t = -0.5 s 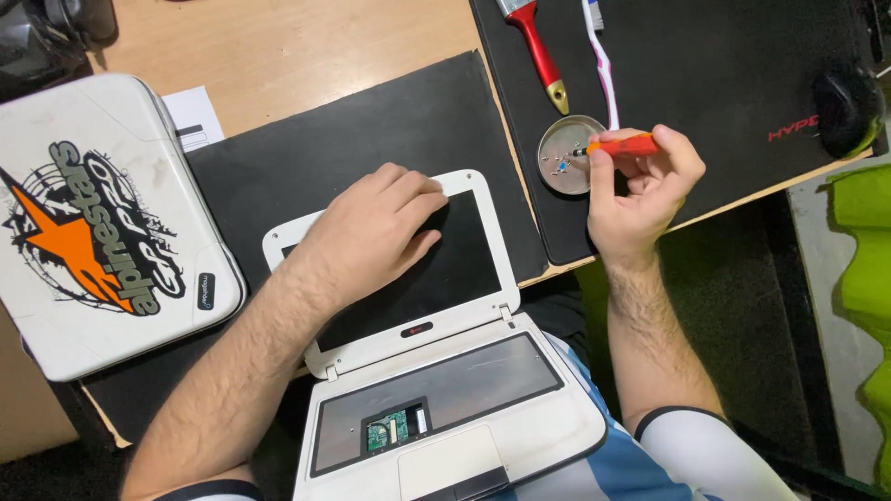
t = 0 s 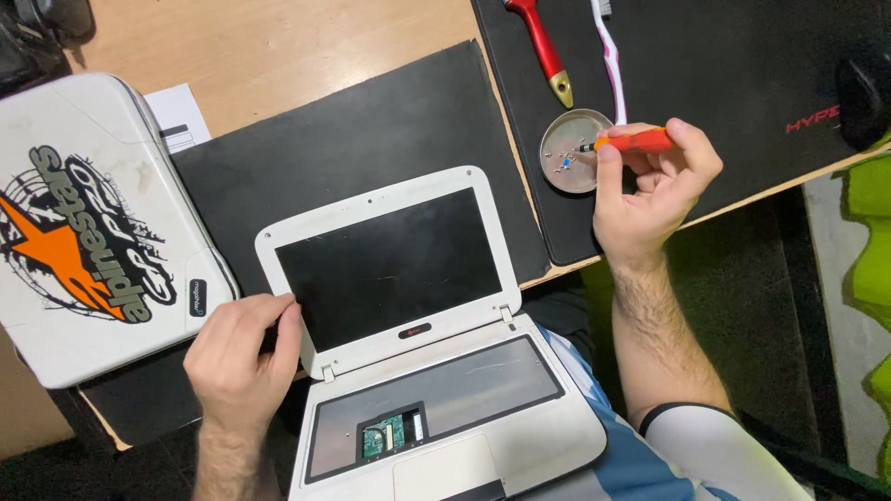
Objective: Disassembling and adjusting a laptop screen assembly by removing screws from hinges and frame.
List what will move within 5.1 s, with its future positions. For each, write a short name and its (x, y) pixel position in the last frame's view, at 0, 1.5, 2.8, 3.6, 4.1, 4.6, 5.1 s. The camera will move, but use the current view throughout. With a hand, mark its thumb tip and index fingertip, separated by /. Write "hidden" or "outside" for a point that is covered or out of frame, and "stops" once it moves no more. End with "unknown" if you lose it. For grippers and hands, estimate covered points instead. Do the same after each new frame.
red-orange screwdriver: (633, 141) (247, 170) (255, 166) (235, 197) (256, 229) (243, 229) (252, 226)
left hand: (288, 300)/(291, 303) (268, 285)/(276, 270) (273, 266)/(270, 243) (290, 266)/(273, 249) (291, 281)/(287, 263) stops
right hand: (611, 143)/(669, 128) (255, 196)/(225, 131) (254, 183)/(236, 120) (250, 215)/(210, 174) (268, 225)/(230, 221) (257, 232)/(215, 213) (260, 222)/(215, 216)

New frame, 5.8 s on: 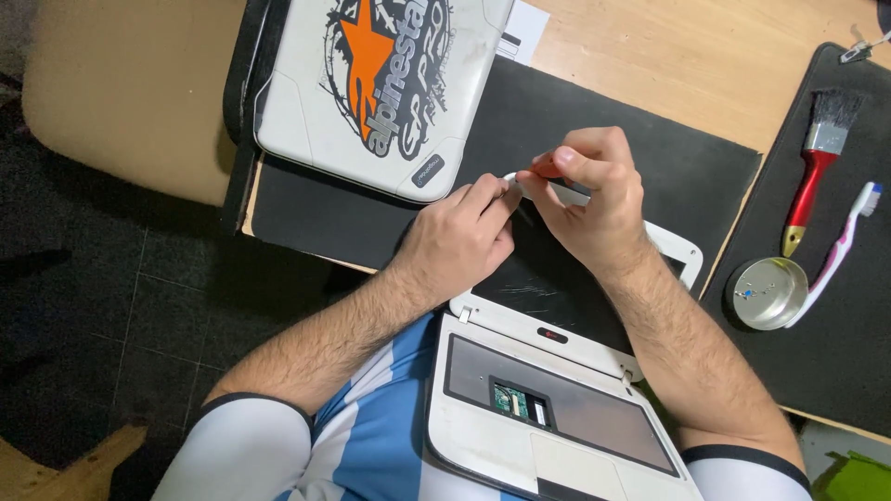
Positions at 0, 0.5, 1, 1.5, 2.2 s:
left hand: (502, 219)/(508, 208) (501, 220)/(509, 210) (501, 221)/(509, 209) (503, 220)/(511, 208) (500, 212)/(518, 192)

